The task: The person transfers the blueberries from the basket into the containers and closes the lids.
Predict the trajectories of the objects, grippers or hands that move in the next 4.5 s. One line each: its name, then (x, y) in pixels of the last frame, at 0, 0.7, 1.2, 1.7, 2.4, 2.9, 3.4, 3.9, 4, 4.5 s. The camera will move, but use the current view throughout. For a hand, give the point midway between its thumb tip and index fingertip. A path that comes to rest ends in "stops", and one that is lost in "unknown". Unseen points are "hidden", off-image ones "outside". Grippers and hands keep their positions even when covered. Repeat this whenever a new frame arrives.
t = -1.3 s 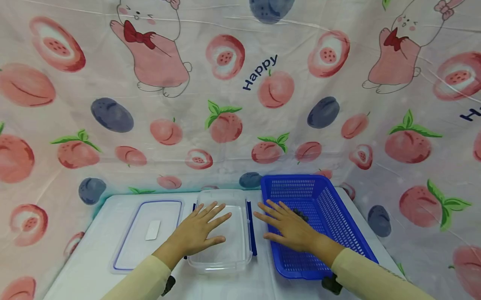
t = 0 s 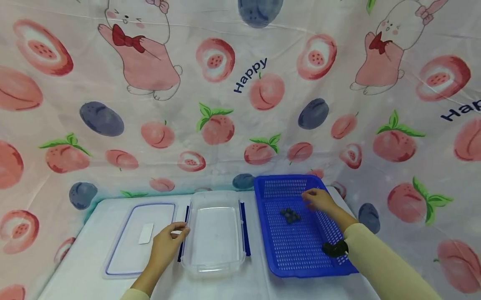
dark blueberry: (298, 217) (298, 217) (298, 217) (297, 217) (297, 217) (297, 217) (301, 217) (293, 211) (291, 211) (280, 210)
right hand: (303, 194) (305, 211) (304, 214) (303, 215) (300, 217) (301, 216) (303, 216) (295, 210) (293, 209) (282, 210)

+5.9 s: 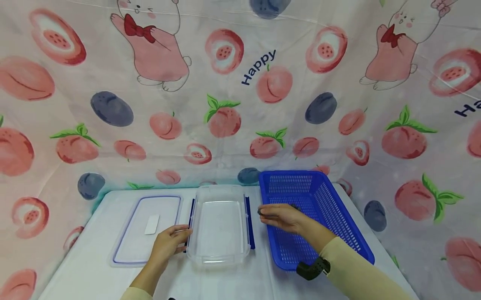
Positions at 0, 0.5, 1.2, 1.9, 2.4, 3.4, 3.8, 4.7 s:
dark blueberry: (259, 212) (247, 212) (234, 214) (224, 220) (218, 223) (212, 233) (212, 236) (211, 238)
right hand: (262, 209) (249, 210) (236, 212) (226, 219) (219, 222) (212, 233) (213, 234) (214, 227)

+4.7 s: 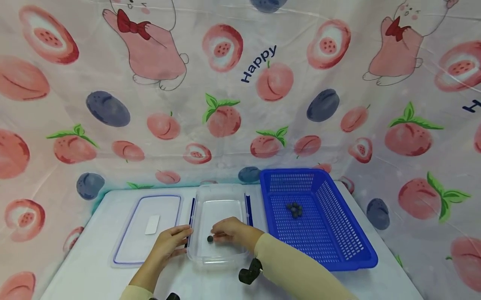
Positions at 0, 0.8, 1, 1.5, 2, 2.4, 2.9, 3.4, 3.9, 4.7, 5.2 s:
dark blueberry: (300, 210) (300, 210) (300, 210) (300, 210) (300, 210) (299, 209) (298, 209) (299, 209) (302, 208) (296, 203) (289, 207)
right hand: (213, 230) (279, 179) (294, 185) (305, 199) (306, 205) (303, 206) (303, 208) (303, 207) (304, 205) (296, 202) (289, 205)

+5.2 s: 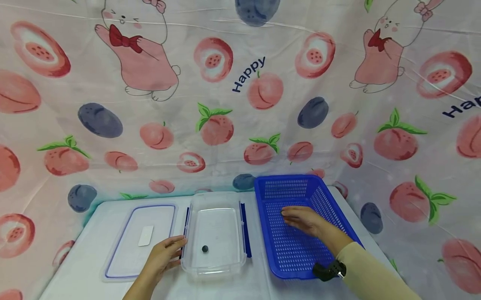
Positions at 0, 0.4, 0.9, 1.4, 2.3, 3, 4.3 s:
dark blueberry: (283, 212) (275, 214) (266, 216) (260, 216) (242, 219) (231, 226) (212, 234)
right hand: (284, 211) (276, 213) (266, 216) (262, 215) (244, 217) (233, 223) (214, 232)

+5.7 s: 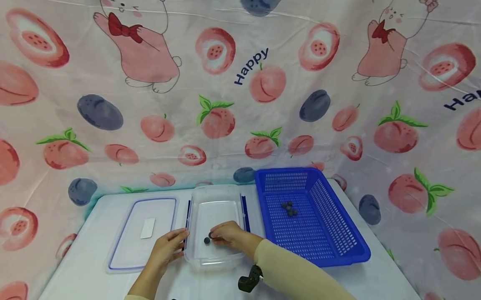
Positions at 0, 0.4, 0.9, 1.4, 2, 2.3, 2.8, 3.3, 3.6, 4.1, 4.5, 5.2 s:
right hand: (213, 234) (214, 235) (214, 237) (214, 235) (221, 206) (252, 186) (287, 189) (299, 200) (300, 205) (299, 207) stops

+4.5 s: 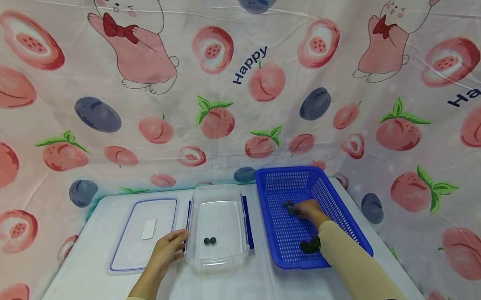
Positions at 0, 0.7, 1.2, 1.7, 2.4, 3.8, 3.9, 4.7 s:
dark blueberry: (296, 211) (297, 211) (300, 208) (296, 205) (288, 206) (275, 210) (274, 210) (260, 210)
right hand: (300, 209) (299, 208) (299, 204) (296, 201) (289, 202) (276, 209) (275, 209) (262, 208)

